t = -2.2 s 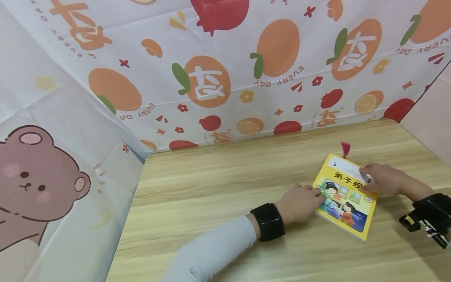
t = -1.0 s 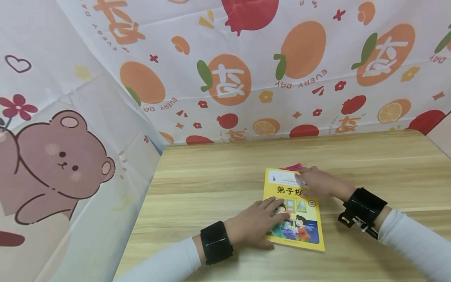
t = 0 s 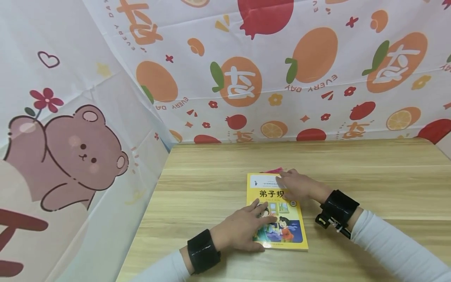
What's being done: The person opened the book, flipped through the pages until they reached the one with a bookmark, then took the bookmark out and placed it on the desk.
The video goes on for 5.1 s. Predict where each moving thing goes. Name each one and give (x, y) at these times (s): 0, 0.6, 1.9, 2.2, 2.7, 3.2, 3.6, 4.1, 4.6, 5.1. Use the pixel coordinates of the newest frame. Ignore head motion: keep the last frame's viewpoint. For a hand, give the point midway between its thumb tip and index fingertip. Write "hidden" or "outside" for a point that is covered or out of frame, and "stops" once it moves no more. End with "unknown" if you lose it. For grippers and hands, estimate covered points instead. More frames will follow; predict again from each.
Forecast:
yellow children's book: (276, 210) (275, 210) (275, 210) (275, 207) (273, 210) (251, 208) stops
left hand: (260, 236) (260, 237) (259, 237) (264, 229) (249, 211) (219, 224) (226, 228) (229, 225) (244, 229) (255, 221)
right hand: (268, 188) (269, 195) (282, 243) (270, 233) (266, 209) (276, 240) (277, 241) (278, 239) (278, 233) (263, 219)

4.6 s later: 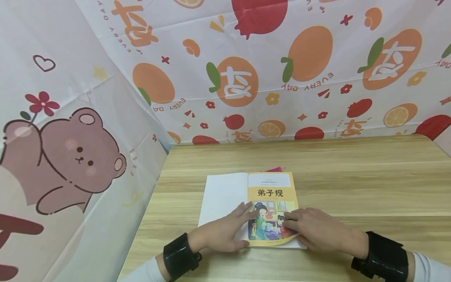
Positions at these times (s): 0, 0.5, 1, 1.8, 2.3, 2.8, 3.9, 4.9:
left hand: (243, 229) (254, 221) (231, 212) (236, 229) (238, 228) (251, 229) (234, 222) (241, 225)
right hand: (277, 232) (262, 218) (265, 216) (276, 235) (276, 235) (270, 222) (276, 236) (279, 235)

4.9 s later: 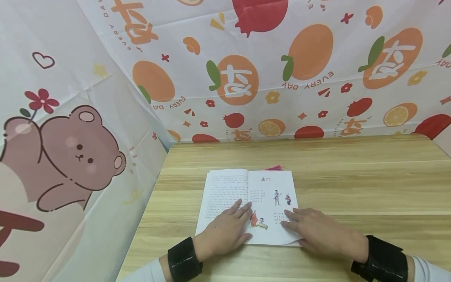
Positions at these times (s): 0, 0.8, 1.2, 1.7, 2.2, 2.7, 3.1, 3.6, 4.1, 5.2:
left hand: (240, 224) (240, 216) (231, 212) (233, 226) (233, 228) (245, 231) (241, 212) (228, 216) (232, 226) (249, 232)
right hand: (278, 234) (265, 212) (273, 229) (277, 236) (277, 236) (274, 225) (262, 211) (273, 231) (277, 236) (275, 223)

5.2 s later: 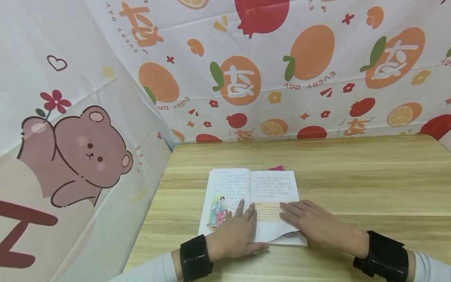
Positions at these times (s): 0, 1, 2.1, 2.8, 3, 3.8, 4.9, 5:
left hand: (251, 230) (235, 225) (244, 229) (250, 220) (246, 214) (237, 224) (244, 229) (248, 229)
right hand: (277, 222) (278, 237) (279, 233) (265, 218) (264, 218) (277, 233) (279, 229) (277, 224)

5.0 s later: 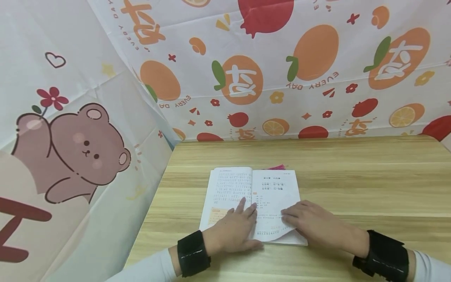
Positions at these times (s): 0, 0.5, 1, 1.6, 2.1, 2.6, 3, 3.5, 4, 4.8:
left hand: (249, 229) (247, 214) (234, 204) (236, 225) (240, 228) (251, 229) (249, 219) (240, 216) (239, 228) (242, 228)
right hand: (278, 224) (264, 213) (272, 226) (279, 234) (278, 234) (278, 224) (268, 218) (272, 230) (275, 233) (278, 233)

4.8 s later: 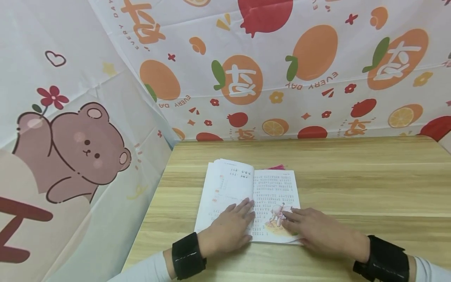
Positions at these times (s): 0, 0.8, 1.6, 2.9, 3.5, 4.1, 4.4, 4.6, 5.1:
left hand: (242, 227) (243, 209) (235, 223) (252, 226) (241, 207) (238, 225) (239, 225) (239, 225) (245, 226)
right hand: (278, 232) (264, 212) (277, 233) (270, 220) (269, 219) (277, 233) stops

